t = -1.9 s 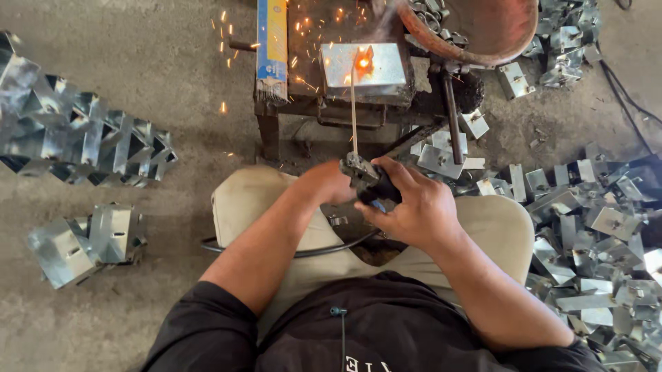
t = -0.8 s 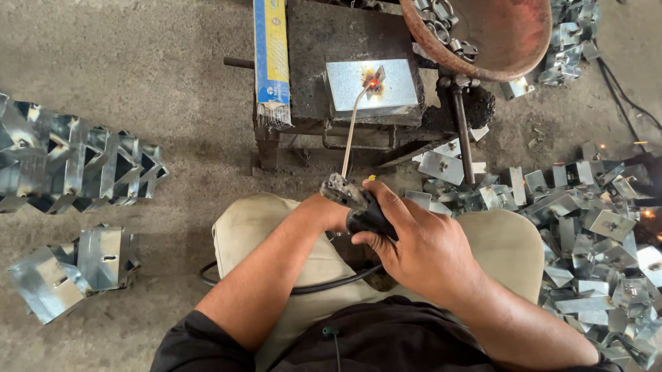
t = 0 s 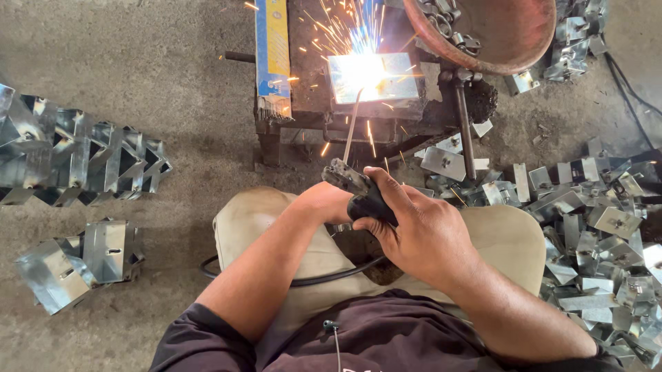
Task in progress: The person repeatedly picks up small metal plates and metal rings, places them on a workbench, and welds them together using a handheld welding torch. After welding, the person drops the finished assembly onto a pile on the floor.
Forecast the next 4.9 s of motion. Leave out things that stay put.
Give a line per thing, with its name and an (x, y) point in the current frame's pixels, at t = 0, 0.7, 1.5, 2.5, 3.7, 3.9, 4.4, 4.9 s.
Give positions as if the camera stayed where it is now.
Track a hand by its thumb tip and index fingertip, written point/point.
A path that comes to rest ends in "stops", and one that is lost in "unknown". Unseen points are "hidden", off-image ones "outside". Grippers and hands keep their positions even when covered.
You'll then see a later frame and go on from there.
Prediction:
welding electrode holder: (362, 194) (362, 192) (362, 190) (365, 191) (475, 296) (472, 304) (480, 306) (520, 287)
metal plate with welded fitting: (373, 77) (373, 77) (373, 77) (373, 77) (355, 97) (356, 100) (612, 229) (613, 239)
left hand: (373, 223)/(383, 208) (369, 219)/(370, 209) (367, 219)/(369, 209) (365, 215)/(367, 204) (323, 127)/(323, 65) (332, 146)/(347, 94) (637, 250)/outside (343, 189)/(343, 163)
right hand: (356, 226)/(371, 168) (354, 221)/(371, 164) (355, 221)/(370, 163) (359, 221)/(375, 165) (483, 291)/(459, 288) (483, 309)/(472, 315) (488, 320)/(481, 325) (554, 292)/(547, 295)

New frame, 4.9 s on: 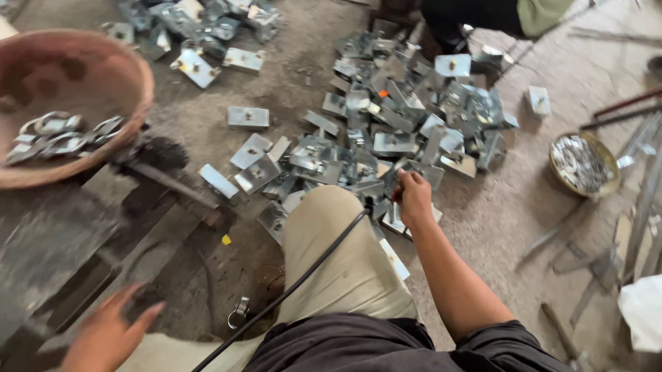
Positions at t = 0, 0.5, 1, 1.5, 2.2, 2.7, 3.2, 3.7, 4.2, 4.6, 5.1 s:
slotted metal plate: outside outside outside outside outside (58, 291) (71, 287) stops
metal ring with clip: hidden hidden hidden hidden hidden hidden hidden hidden (100, 138) (50, 247) (42, 272)
hammer: (171, 184) (171, 184) (171, 184) (171, 184) (171, 184) (171, 184) (171, 184) (171, 184) (171, 184) (171, 184) (169, 165)
left hand: (159, 307)/(142, 281) outside outside outside (35, 350)/(12, 338) (137, 290)/(131, 279) (121, 135)/(102, 136) (132, 136)/(108, 133) (83, 120)/(94, 134) (29, 234)/(29, 234) (17, 253)/(8, 256)
right hand: (401, 171)/(400, 178) (192, 199)/(196, 196) (134, 280)/(138, 274) (134, 294)/(136, 285) (149, 248)/(145, 240) (158, 232)/(157, 229) (155, 205)/(149, 204) (161, 206)/(158, 206) (155, 188)/(162, 164) (160, 210)/(158, 175) (203, 191)/(198, 169)

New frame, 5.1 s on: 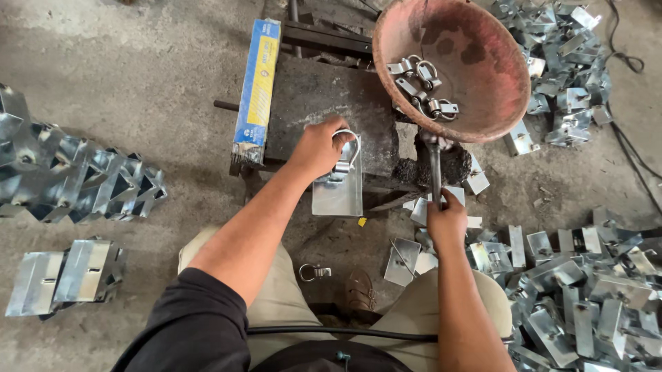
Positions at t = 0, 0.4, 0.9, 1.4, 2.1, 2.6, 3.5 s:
slotted metal plate: (337, 181) (337, 181) (337, 181) (349, 177) (341, 140) (342, 134) (342, 134)
metal ring with clip: (344, 155) (350, 156) (348, 156) (347, 165) (341, 146) (343, 125) (337, 125)
hammer: (435, 170) (446, 174) (376, 208) (441, 192) stops
left hand: (352, 135)/(346, 131) (360, 139)/(353, 131) (357, 147)/(350, 138) (347, 146)/(344, 131) (343, 163)/(338, 150) (344, 123)/(342, 119) (336, 118)/(336, 115)
right hand: (431, 205)/(442, 190) (443, 220)/(446, 207) (388, 243)/(393, 224) (450, 223)/(463, 210) (496, 237)/(499, 220) (490, 347)/(481, 356) (438, 259)/(475, 242)

